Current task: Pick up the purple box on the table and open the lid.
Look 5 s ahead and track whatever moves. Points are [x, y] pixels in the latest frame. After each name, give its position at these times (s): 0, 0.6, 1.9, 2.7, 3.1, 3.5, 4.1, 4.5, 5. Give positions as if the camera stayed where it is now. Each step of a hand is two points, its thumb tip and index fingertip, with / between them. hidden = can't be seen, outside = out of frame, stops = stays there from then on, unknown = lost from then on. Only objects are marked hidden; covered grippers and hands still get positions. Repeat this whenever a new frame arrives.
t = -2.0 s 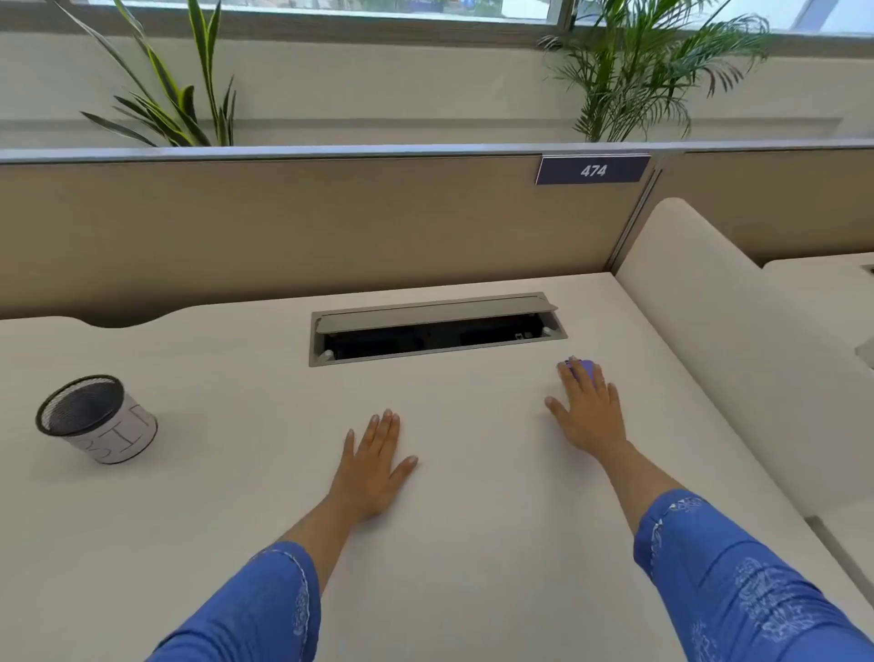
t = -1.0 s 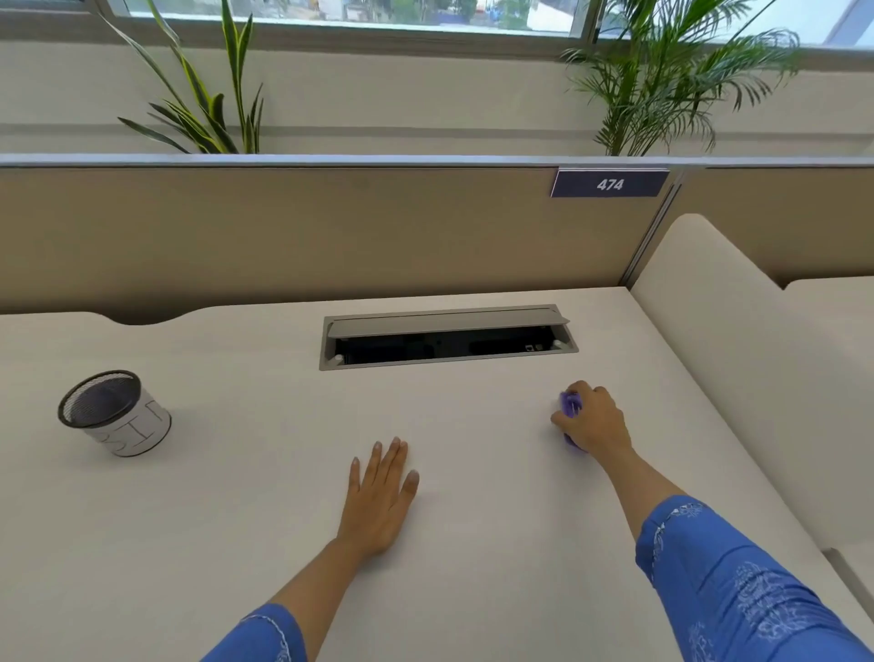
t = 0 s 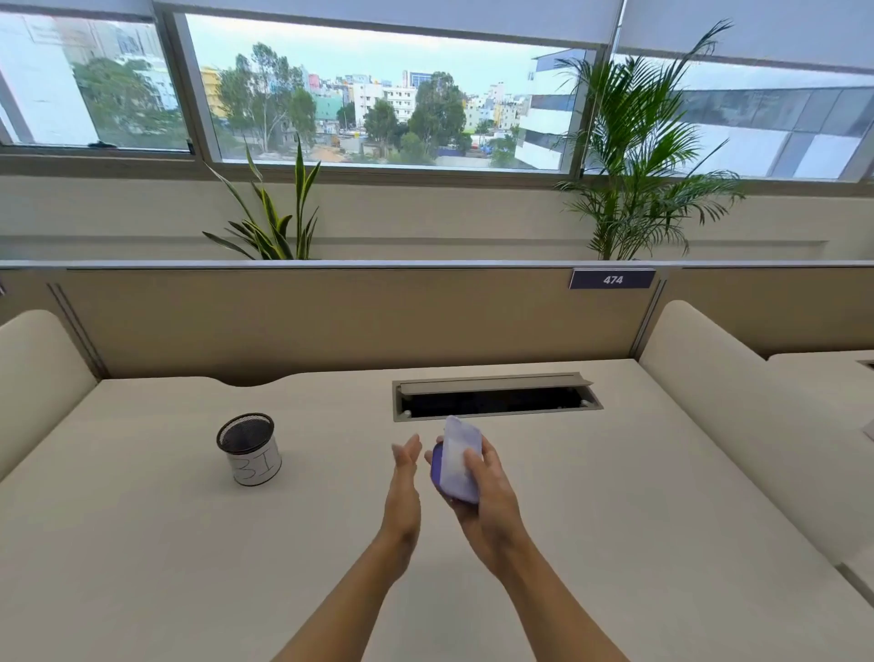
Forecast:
purple box (hole punch): [452, 464] [398, 502] [406, 531] [399, 527] [400, 520] [402, 522] [398, 515] [389, 502] [392, 495]
translucent plastic lid: [460, 459] [400, 494] [405, 522] [399, 521] [400, 514] [402, 517] [397, 509] [387, 497] [392, 491]
left hand: [405, 443]/[420, 430] [387, 473]/[418, 469] [397, 522]/[427, 514] [391, 514]/[423, 514] [392, 507]/[423, 508] [394, 513]/[426, 514] [389, 499]/[422, 501] [377, 495]/[412, 494] [381, 489]/[416, 493]
right hand: [460, 449]/[463, 428] [406, 473]/[415, 448] [415, 482]/[421, 476] [412, 476]/[415, 470] [403, 466]/[396, 467] [405, 469]/[396, 464] [403, 470]/[404, 454] [381, 555]/[380, 522] [388, 534]/[393, 526]

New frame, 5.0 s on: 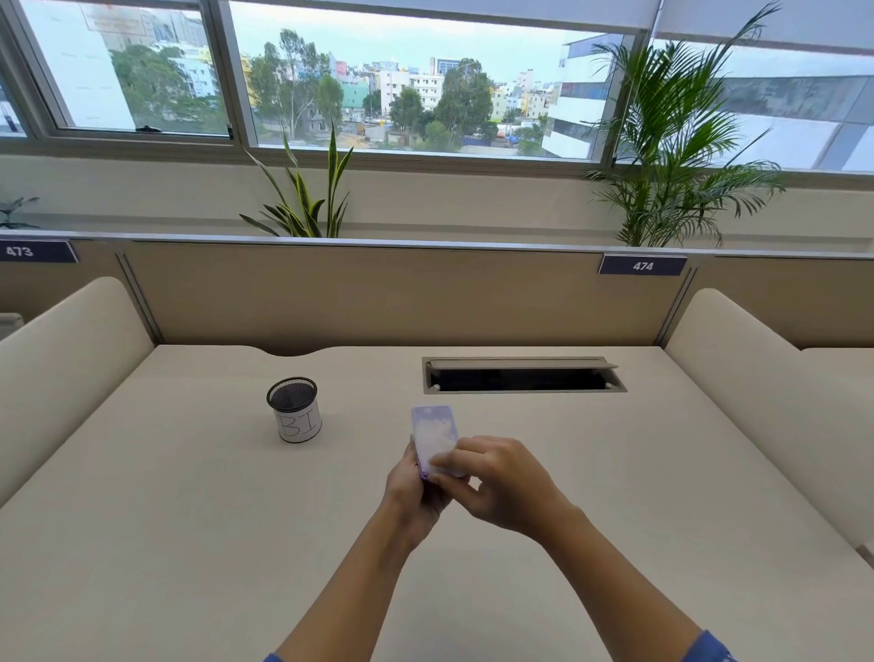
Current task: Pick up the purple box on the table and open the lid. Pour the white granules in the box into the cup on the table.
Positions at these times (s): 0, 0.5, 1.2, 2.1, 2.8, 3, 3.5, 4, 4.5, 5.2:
purple box (hole punch): [434, 445] [433, 445] [433, 439] [417, 452] [436, 455] [416, 448] [334, 413] [278, 383] [262, 359] [262, 367]
translucent plastic lid: [436, 440] [436, 438] [465, 416] [479, 477] [468, 512] [468, 512] [468, 512] [468, 512] hidden hidden
white granules: hidden hidden [430, 438] [416, 452] [433, 454] [413, 448] [330, 414] [277, 383] [264, 359] [264, 369]
left hand: [423, 441]/[455, 446] [426, 445]/[450, 441] [420, 435]/[448, 431] [399, 446]/[432, 447] [416, 452]/[451, 450] [391, 448]/[428, 439] [323, 417]/[353, 408] [261, 377]/[291, 383] [251, 355]/[259, 359] [253, 359]/[251, 358]
right hand: [434, 472]/[438, 467] [443, 463]/[449, 462] [483, 427]/[484, 433] [489, 498]/[492, 495] [487, 494]/[489, 485] [459, 441]/[460, 446] [324, 440]/[346, 406] [257, 399]/[288, 380] [262, 381]/[288, 344] [303, 372]/[296, 365]

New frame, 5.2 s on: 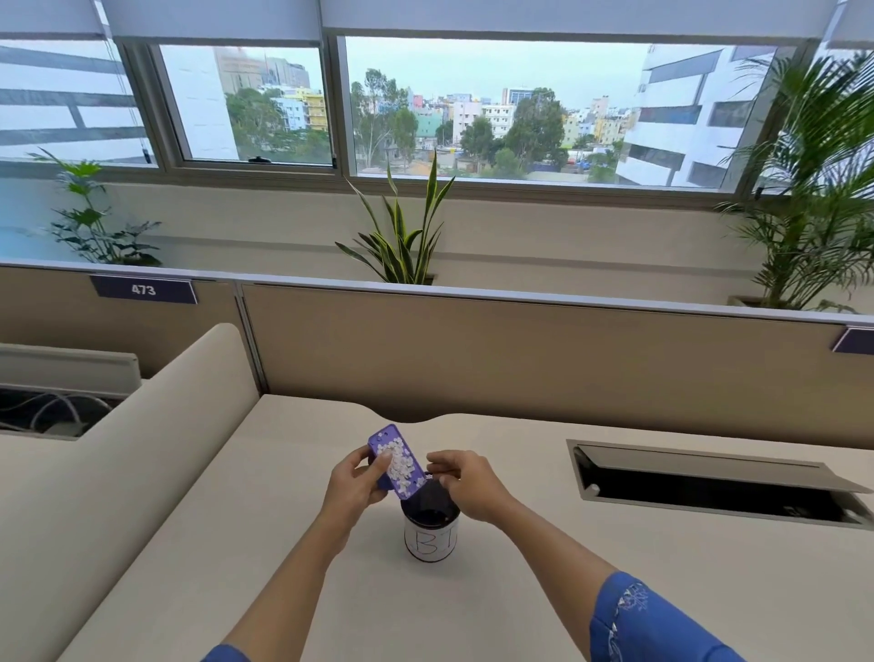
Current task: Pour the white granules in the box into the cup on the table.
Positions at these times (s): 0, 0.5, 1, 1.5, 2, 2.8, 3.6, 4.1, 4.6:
purple box (hole punch): [397, 461] [406, 456] stops
white granules: [400, 464] [416, 474] [415, 471] [418, 466] [423, 485] [424, 477] [420, 473] [416, 477] [417, 482]
left hand: [388, 452]/[382, 446] [401, 450]/[393, 438] [403, 448]/[391, 433] [404, 443]/[391, 428] [407, 449]/[393, 433] [409, 451]/[397, 435] [392, 450]/[392, 437] [393, 449]/[389, 435] [400, 450]/[392, 434]
right hand: [446, 471]/[434, 457] [445, 482]/[429, 463] [446, 486]/[431, 466] [447, 475]/[434, 455] [450, 470]/[435, 442] [433, 454]/[415, 430] [441, 464]/[417, 439] [447, 482]/[425, 460] [451, 490]/[431, 464]

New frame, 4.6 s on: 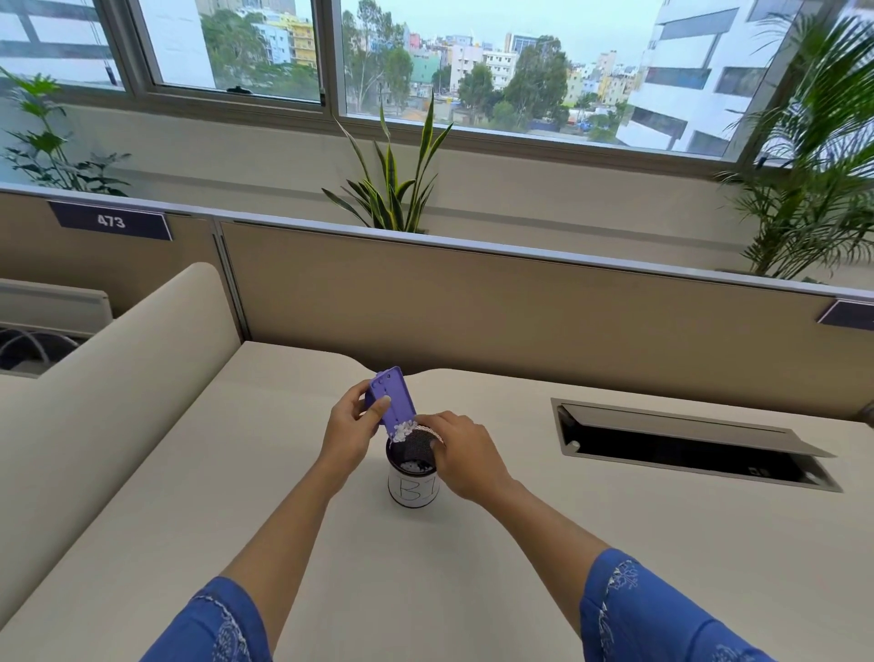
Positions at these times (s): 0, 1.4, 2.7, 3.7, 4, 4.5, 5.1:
purple box (hole punch): [393, 401] [414, 408] [415, 408] [412, 404] [428, 413] [428, 431] [533, 580]
left hand: [387, 399]/[379, 384] [414, 411]/[409, 382] [410, 424]/[413, 391] [413, 420]/[409, 388] [423, 427]/[428, 392] [423, 429]/[408, 405] [524, 577]/[509, 560]
right hand: [437, 440]/[418, 415] [445, 435]/[431, 423] [476, 392]/[450, 413] [467, 390]/[427, 413] [472, 392]/[431, 421] [500, 418]/[468, 435] [622, 645]/[614, 614]

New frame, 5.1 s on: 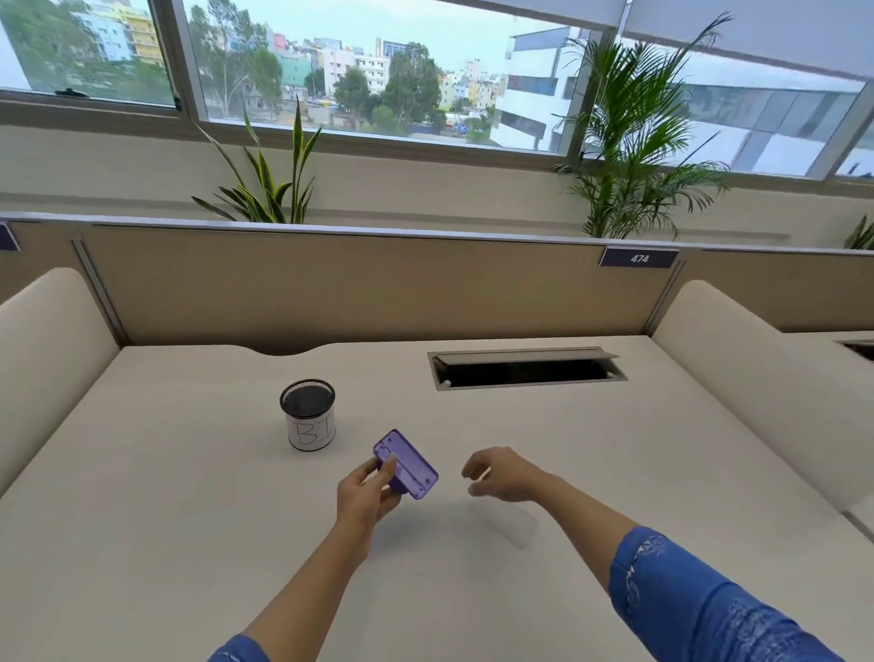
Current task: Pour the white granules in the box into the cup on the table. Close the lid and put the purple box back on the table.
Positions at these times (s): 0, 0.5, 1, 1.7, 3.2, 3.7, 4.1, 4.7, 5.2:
purple box (hole punch): [406, 464] [445, 465] [466, 452] [503, 453] [503, 430] [494, 424] [474, 419] [490, 424] [505, 417]
translucent plastic lid: [504, 519] [489, 515] [493, 453] [486, 447] [485, 422] [477, 418] [463, 411] [472, 415] [486, 406]
left hand: [396, 459]/[390, 458] [436, 461]/[438, 465] [458, 449]/[453, 448] [503, 447]/[490, 447] [488, 432]/[475, 421] [467, 433]/[466, 422] [464, 427]/[466, 419] [479, 434]/[473, 427] [490, 421]/[490, 416]
right hand: [470, 489]/[467, 475] [504, 533]/[492, 504] [519, 444]/[508, 438] [511, 423]/[507, 410] [500, 444]/[503, 400] [497, 449]/[503, 394] [505, 459]/[501, 403] [523, 446]/[510, 419] [530, 429]/[524, 408]

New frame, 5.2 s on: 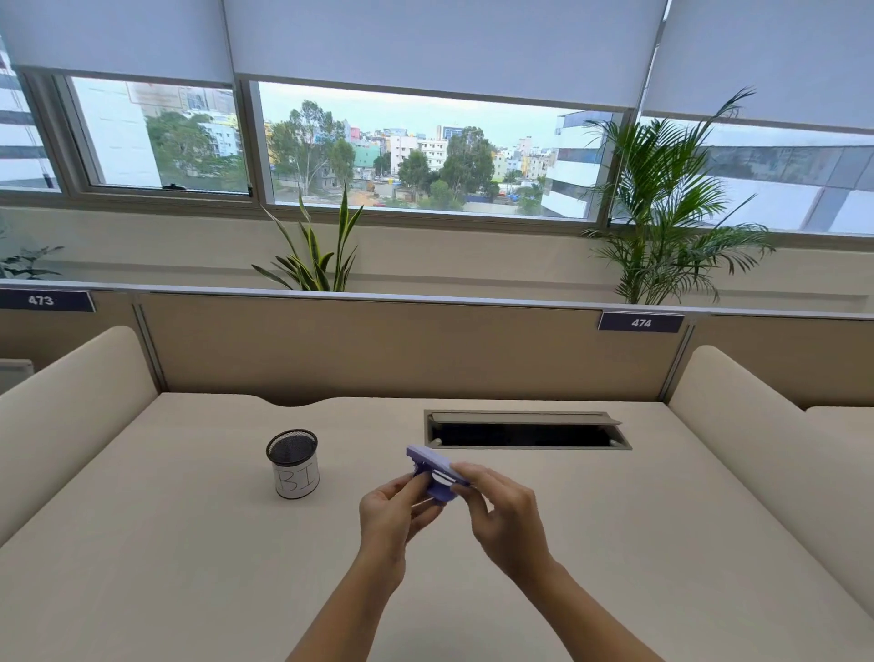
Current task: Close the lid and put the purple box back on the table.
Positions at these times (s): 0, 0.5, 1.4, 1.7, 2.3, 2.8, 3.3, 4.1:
purple box (hole punch): [437, 474] [459, 454] [459, 456] [459, 460] [457, 471] [482, 478] [567, 456] [641, 467]
translucent plastic lid: [437, 463] [460, 438] hidden hidden hidden hidden hidden hidden
left hand: [425, 476]/[428, 472] [420, 443]/[426, 425] [423, 437]/[432, 424] [428, 440]/[438, 427] [427, 452]/[431, 440] [459, 450]/[468, 448] [512, 456]/[496, 430] [522, 502]/[514, 476]
right hand: [457, 487]/[451, 465] [492, 455]/[478, 442] [490, 450]/[469, 432] [488, 452]/[471, 437] [468, 468]/[481, 423] [478, 504]/[483, 449] [555, 479]/[569, 443] [634, 483]/[649, 471]

